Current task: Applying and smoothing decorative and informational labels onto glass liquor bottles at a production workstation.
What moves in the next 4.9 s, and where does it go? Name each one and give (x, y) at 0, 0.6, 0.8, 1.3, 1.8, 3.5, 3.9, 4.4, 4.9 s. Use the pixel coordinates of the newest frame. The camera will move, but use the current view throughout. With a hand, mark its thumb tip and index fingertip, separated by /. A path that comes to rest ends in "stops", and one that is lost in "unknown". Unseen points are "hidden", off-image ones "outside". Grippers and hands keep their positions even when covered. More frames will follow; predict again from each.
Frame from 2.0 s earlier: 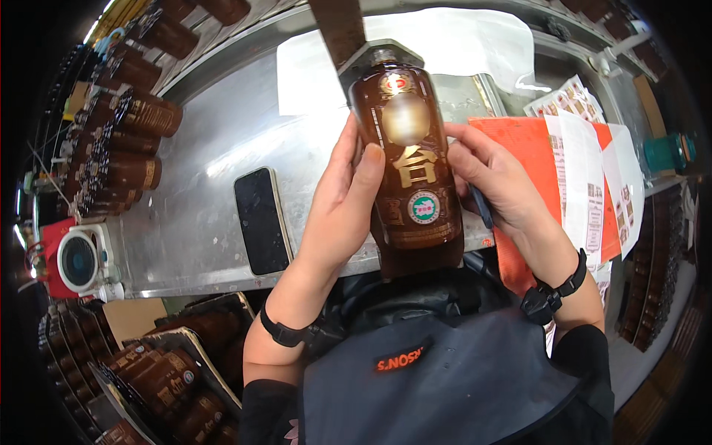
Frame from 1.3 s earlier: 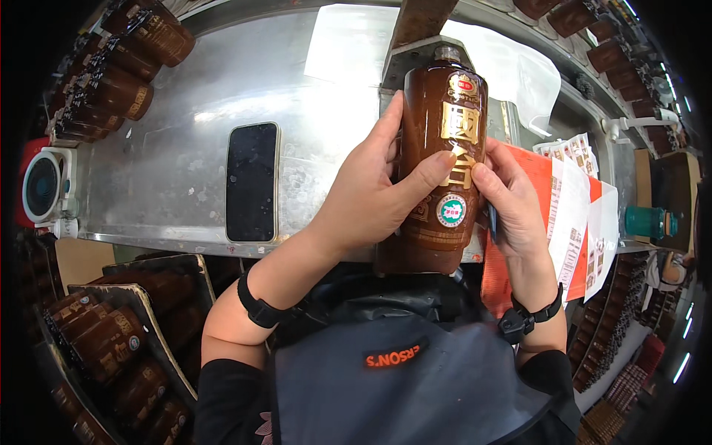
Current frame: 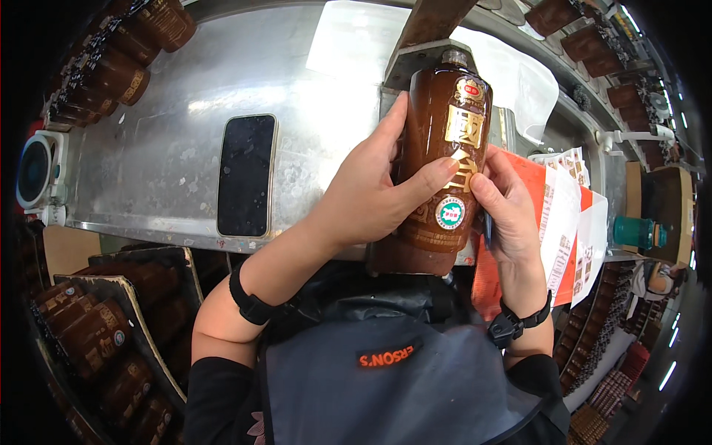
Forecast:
blue plastic squeegee: (487, 227) (502, 187) (499, 182) (513, 112) (518, 58) (507, 165) (504, 146) (497, 113) (487, 79)
left hand: (452, 166)/(420, 103) (456, 137)/(413, 87) (455, 136)/(413, 89) (451, 108)/(422, 77) (448, 121)/(423, 73) (417, 243)/(411, 98) (418, 238)/(413, 103) (427, 239)/(419, 108) (423, 246)/(418, 109)
right hand: (470, 176)/(465, 143) (480, 127)/(478, 99) (470, 127)/(475, 94) (511, 103)/(504, 67) (500, 67)/(499, 47) (517, 151)/(517, 135) (486, 202)/(468, 173) (451, 256)/(423, 243) (478, 92)/(480, 79)

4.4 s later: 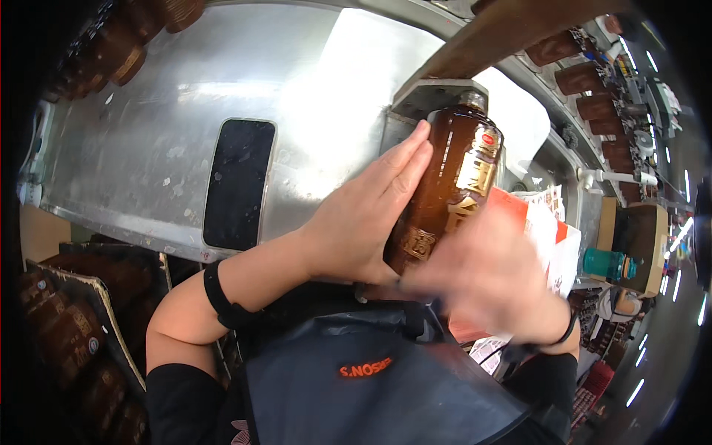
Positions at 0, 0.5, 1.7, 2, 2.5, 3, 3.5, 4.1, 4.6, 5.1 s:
blue plastic squeegee: (500, 158) (498, 125) (515, 185) (507, 160) (507, 156) (511, 149) (510, 156) (504, 162) (501, 208) (497, 209)
left hand: (415, 268)/(429, 143) (411, 274)/(429, 145) (434, 200)/(400, 99) (458, 141)/(443, 110) (463, 154)/(451, 114) (468, 158)/(457, 113) (467, 150)/(458, 116) (470, 147)/(464, 113) (463, 152)/(460, 116) (462, 152)/(461, 117)
right hand: (443, 290)/(421, 278) (488, 137)/(491, 122) (518, 181)/(514, 157) (510, 149)/(505, 131) (506, 151)/(496, 127) (511, 143)/(500, 120) (516, 144)/(506, 125) (514, 149)/(501, 125) (493, 145)/(486, 167) (470, 159)/(490, 162)

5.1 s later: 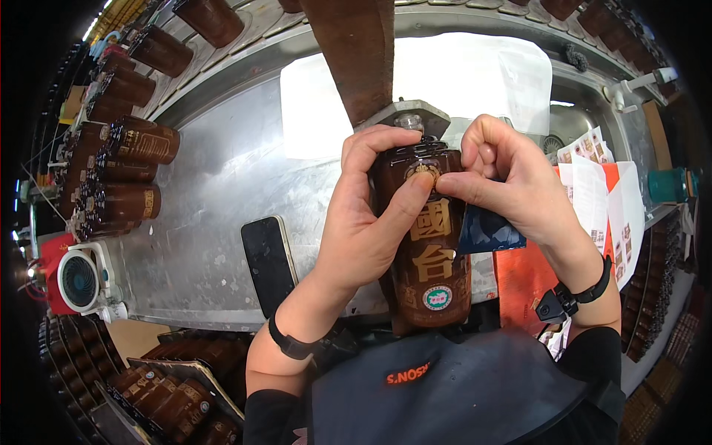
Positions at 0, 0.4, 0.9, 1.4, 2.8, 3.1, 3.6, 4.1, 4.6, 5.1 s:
brown glass liquor bottle with gold lettering: (424, 228) (425, 228) (426, 229) (426, 229) (433, 230) (438, 226) (438, 229) (430, 225) stops
blue plastic squeegee: (489, 225) (489, 224) (490, 223) (491, 224) (483, 150) (472, 138) (495, 110) (468, 213) (473, 150) (457, 148)
left hand: (425, 183)/(413, 140) (425, 182)/(417, 141) (418, 175)/(417, 141) (418, 178)/(419, 141) (433, 209)/(397, 137) (449, 232)/(398, 130) (452, 236)/(400, 136) (453, 246)/(396, 131) stops
right hand: (438, 184)/(468, 171) (439, 181)/(472, 170) (439, 179)/(474, 169) (438, 178)/(475, 168) (478, 164)/(472, 128) (467, 159)/(458, 122) (478, 142)/(465, 109) (492, 214)/(469, 184) (472, 172)/(466, 129) (458, 173)/(439, 138)

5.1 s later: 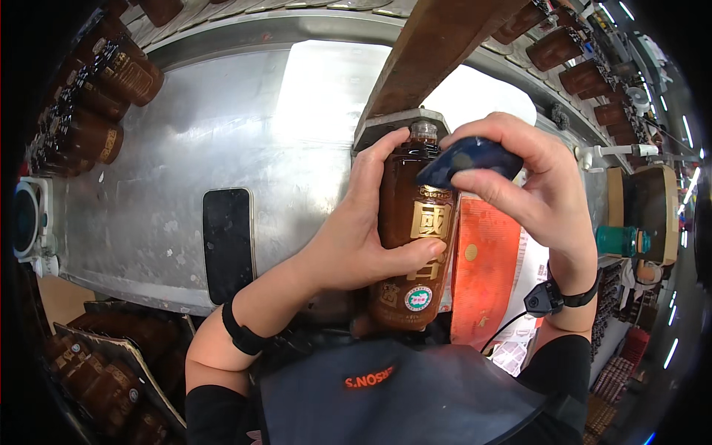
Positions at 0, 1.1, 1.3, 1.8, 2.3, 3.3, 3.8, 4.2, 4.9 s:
blue plastic squeegee: (469, 164) (522, 178) (522, 195) (516, 203) (478, 210) (494, 200) (522, 210) (526, 218) (459, 200)
left hand: (435, 248)/(403, 136) (435, 202)/(409, 138) (438, 193)/(416, 131) (431, 193)/(411, 134) (428, 200)/(396, 147) (424, 204)/(390, 141) (404, 231)/(443, 209) (398, 239)/(433, 220) (416, 257)/(378, 139)
right hand: (464, 185)/(456, 151) (517, 179)/(525, 154) (517, 196)/(526, 170) (513, 207)/(524, 177) (478, 209)/(487, 185) (483, 214)/(491, 187) (514, 218)/(525, 192) (517, 224)/(531, 197) (476, 224)/(468, 200)

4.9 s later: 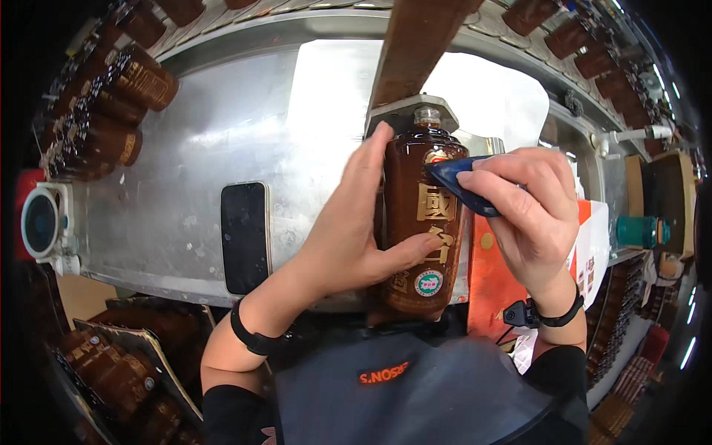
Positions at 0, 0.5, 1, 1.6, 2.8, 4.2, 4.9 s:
brown glass liquor bottle with gold lettering: (424, 214) (426, 217) (426, 216) (426, 215) (420, 213) (421, 212) (408, 216)
blue plastic squeegee: (465, 182) (447, 197) (453, 183) (430, 247) (504, 169) (452, 256) (573, 280)
left hand: (427, 244)/(383, 127) (442, 247)/(387, 129) (441, 246)/(387, 128) (437, 247)/(386, 127) (410, 325)/(378, 155) (412, 306)/(391, 161) (394, 287)/(418, 209)
right hand: (485, 207)/(472, 181) (479, 217)/(457, 183) (487, 201)/(461, 175) (462, 238)/(441, 220) (491, 219)/(473, 204) (464, 250)/(441, 236) (559, 269)/(572, 262)

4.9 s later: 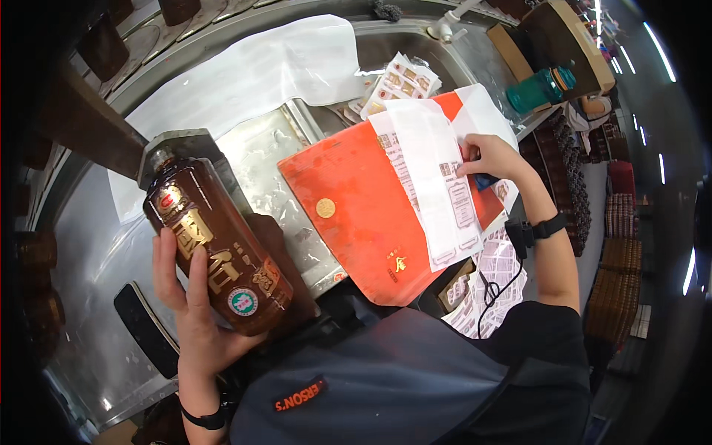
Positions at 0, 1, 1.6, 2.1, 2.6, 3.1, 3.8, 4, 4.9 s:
blue plastic squeegee: (484, 178) (460, 130) (453, 112) (456, 121) (456, 120) (418, 74) (329, 240) (263, 243) (262, 186)
clear decal label with gold text: hidden (442, 156) (442, 156) (428, 124) (433, 122) (394, 75) (275, 245) (230, 281) (230, 226)
right hand: (461, 176)/(471, 161) (435, 134)/(420, 95) (427, 106)/(431, 94) (432, 104)/(435, 105) (444, 104)/(447, 100) (397, 64)/(397, 62) (279, 205)/(264, 198) (204, 210)/(198, 203) (207, 170)/(221, 163)

